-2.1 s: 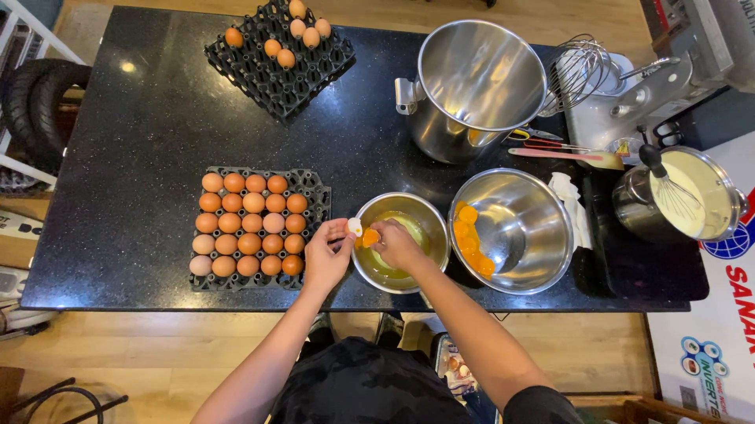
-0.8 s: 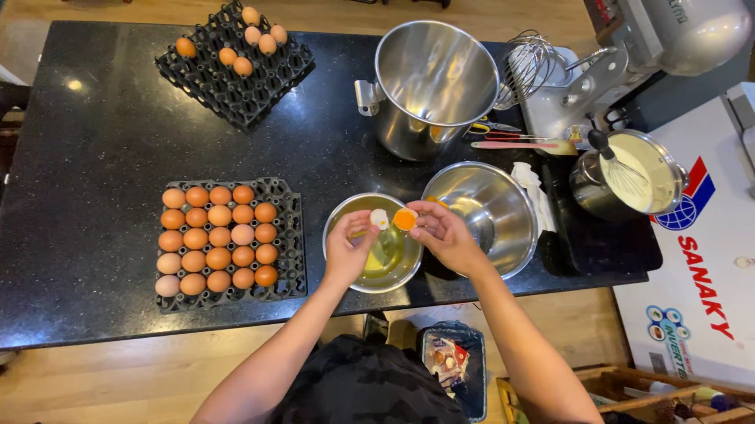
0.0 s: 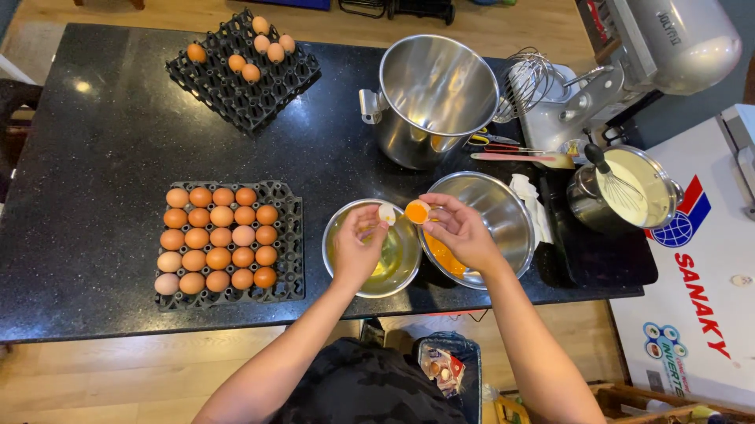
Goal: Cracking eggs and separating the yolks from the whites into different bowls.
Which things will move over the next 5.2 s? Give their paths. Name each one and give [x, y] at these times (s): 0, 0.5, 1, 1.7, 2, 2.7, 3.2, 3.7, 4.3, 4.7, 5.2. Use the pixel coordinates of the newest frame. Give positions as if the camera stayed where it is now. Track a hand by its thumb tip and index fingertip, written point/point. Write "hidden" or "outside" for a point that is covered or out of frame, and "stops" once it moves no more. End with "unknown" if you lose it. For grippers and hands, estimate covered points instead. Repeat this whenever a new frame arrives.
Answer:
small eggshell half: [387, 214] [395, 216] [339, 223] [333, 229] [331, 231] [320, 228] [348, 226] [447, 223] hidden hidden hidden
brown eggshell half: [416, 212] [450, 229] [436, 212] [366, 232] [363, 236] [338, 241] [457, 222] [452, 229] hidden hidden hidden
brown egg: [267, 214] [267, 214] [267, 214] [267, 214] [267, 214] [267, 214] [267, 214] [267, 214] [254, 217] [324, 226] [400, 264]
left hand: [386, 225]/[378, 209] [393, 227]/[387, 213] [337, 232]/[331, 221] [331, 239]/[325, 227] [329, 240]/[323, 229] [317, 238]/[310, 227] [345, 237]/[340, 224] [441, 230]/[436, 215] [250, 228]/[249, 207] [326, 230]/[322, 211] [354, 262]/[339, 238]
right hand: [427, 226]/[424, 198] [447, 239]/[452, 222] [433, 225]/[443, 204] [376, 245]/[368, 225] [368, 249]/[360, 230] [343, 252]/[339, 230] [452, 234]/[456, 211] [446, 239]/[454, 213] [492, 348]/[515, 330] [411, 278]/[418, 262] [401, 280]/[399, 257]

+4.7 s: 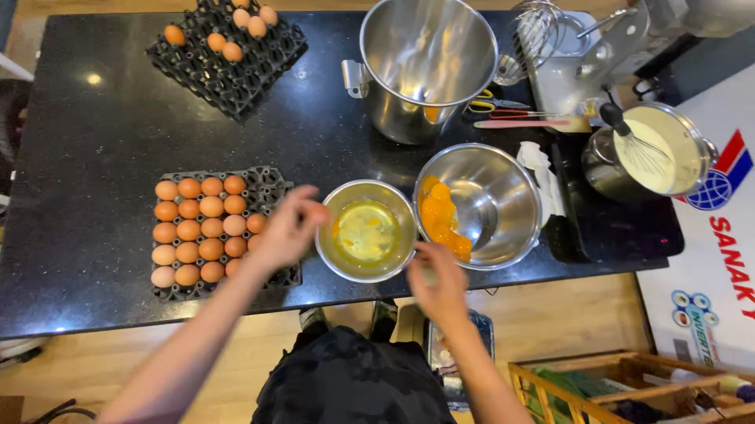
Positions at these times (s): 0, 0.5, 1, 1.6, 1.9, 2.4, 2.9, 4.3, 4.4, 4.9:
brown egg: [317, 213] [397, 249] [377, 238] [364, 226] [364, 226] [368, 223] [368, 216] [379, 222] [380, 222] [369, 216]
left hand: [322, 217]/[317, 196] [354, 247]/[340, 222] [371, 249]/[372, 228] [364, 232]/[360, 215] [359, 232]/[355, 216] [353, 229]/[353, 210] [351, 221]/[354, 204] [342, 202]/[349, 186] [340, 201]/[347, 185] [349, 219]/[354, 203]
right hand: [412, 263]/[418, 245] [403, 264]/[398, 240] [379, 243]/[383, 225] [363, 235]/[367, 217] [362, 235]/[366, 215] [380, 228]/[376, 209] [381, 223]/[381, 203] [393, 207]/[384, 212] [393, 207]/[384, 212] [385, 202]/[377, 205]

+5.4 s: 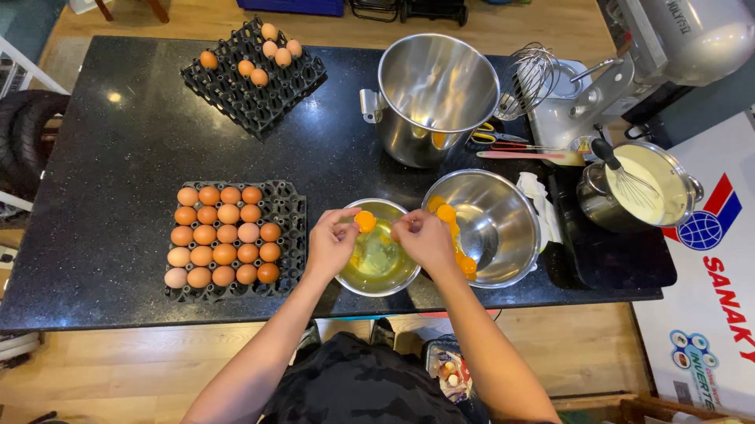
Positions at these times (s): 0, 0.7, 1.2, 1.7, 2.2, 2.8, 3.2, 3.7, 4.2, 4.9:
brown egg: [367, 221] [376, 230] [375, 227] [391, 224] [408, 203] [409, 210] [404, 206] [417, 195] [397, 208] [396, 198]
left hand: [356, 225]/[360, 212] [363, 231]/[371, 216] [356, 227]/[362, 215] [361, 222]/[363, 206] [369, 217]/[371, 202] [390, 219]/[391, 201] [376, 219]/[377, 202] [371, 218]/[370, 203] [377, 221]/[373, 202] [364, 222]/[360, 207]
right hand: [398, 224]/[405, 226] [387, 221]/[379, 229] [392, 220]/[380, 222] [406, 214]/[396, 214] [426, 191]/[412, 193] [426, 199]/[413, 203] [417, 195]/[403, 202] [430, 183]/[415, 189] [412, 196]/[399, 200] [405, 185]/[394, 193]

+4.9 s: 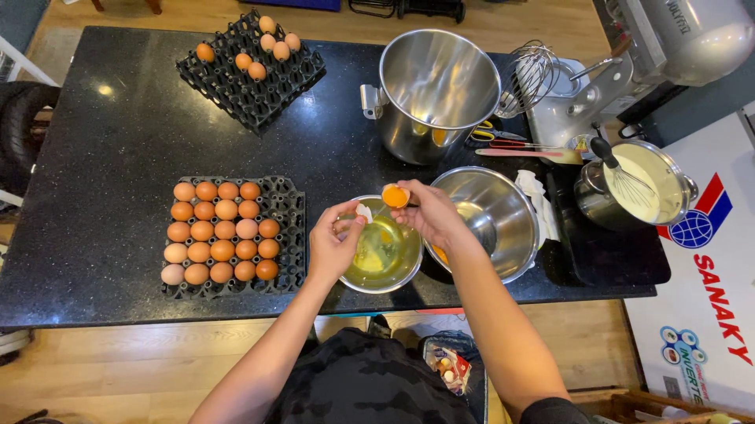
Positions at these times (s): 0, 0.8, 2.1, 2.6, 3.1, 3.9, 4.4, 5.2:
brown egg: [395, 196] [380, 207] [389, 208] [379, 211] [389, 203] [395, 204] [381, 210] [385, 215]
right hand: [404, 183]/[393, 191] [390, 190]/[379, 201] [399, 195]/[391, 203] [387, 197]/[377, 206] [398, 190]/[385, 199] [401, 191]/[387, 200] [390, 197]/[379, 202] [392, 202]/[383, 209]

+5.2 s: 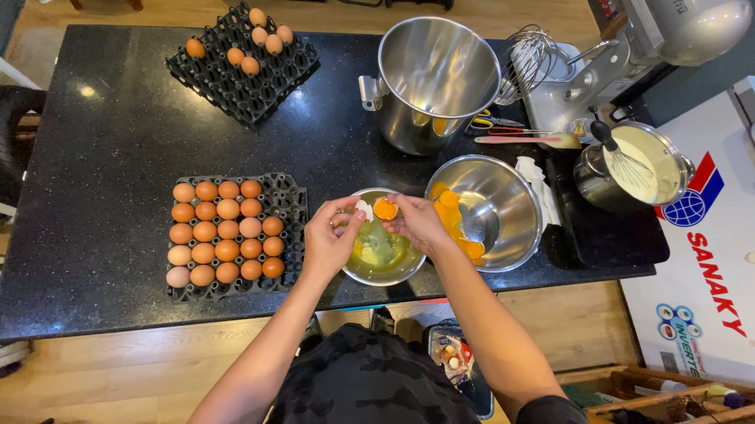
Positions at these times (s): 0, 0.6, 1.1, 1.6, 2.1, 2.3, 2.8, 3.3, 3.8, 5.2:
brown egg: [385, 208] [455, 213] [481, 232] hidden hidden hidden hidden hidden hidden hidden
brown egg: [271, 226] [271, 226] [271, 226] [272, 225] [365, 248] [391, 253] [399, 245] [379, 234] [374, 232] [371, 219]
left hand: [361, 213]/[358, 201] [374, 226]/[371, 213] [482, 225]/[478, 212] [274, 239]/[279, 209] [364, 245]/[357, 222] [382, 256]/[371, 230] [379, 262]/[376, 237] [372, 243]/[369, 227] [370, 240]/[368, 224] [355, 227]/[359, 209]
right hand: [391, 195]/[382, 202] [457, 207]/[457, 204] [480, 219]/[467, 218] [530, 331]/[527, 333] [388, 262]/[396, 237] [391, 267]/[394, 240] [397, 259]/[399, 232] [377, 246]/[382, 226] [374, 241]/[377, 223] [403, 218]/[396, 211]

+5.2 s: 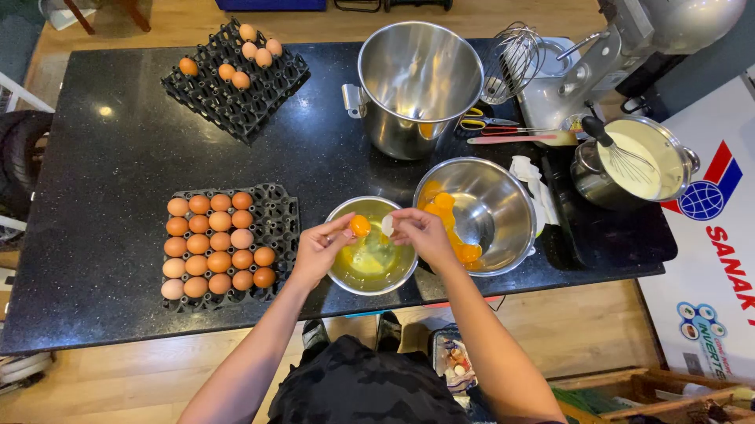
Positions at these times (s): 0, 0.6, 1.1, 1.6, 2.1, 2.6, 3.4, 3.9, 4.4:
brown egg: [363, 225] [377, 227] [390, 217] [380, 215] [370, 216] [382, 218] [379, 213] [360, 214] [357, 218]
left hand: [349, 233]/[353, 215] [365, 231]/[376, 214] [357, 197]/[366, 171] [365, 220]/[370, 204] [357, 214]/[366, 202] [365, 214]/[370, 200] [363, 213]/[369, 201] [346, 211]/[357, 202] [347, 207]/[359, 202]
right hand: [398, 222]/[392, 216] [391, 222]/[384, 218] [402, 216]/[394, 210] [393, 212]/[394, 203] [401, 213]/[396, 210] [396, 212]/[386, 209] [395, 205]/[390, 200] [392, 210]/[392, 206] [394, 211]/[385, 211]

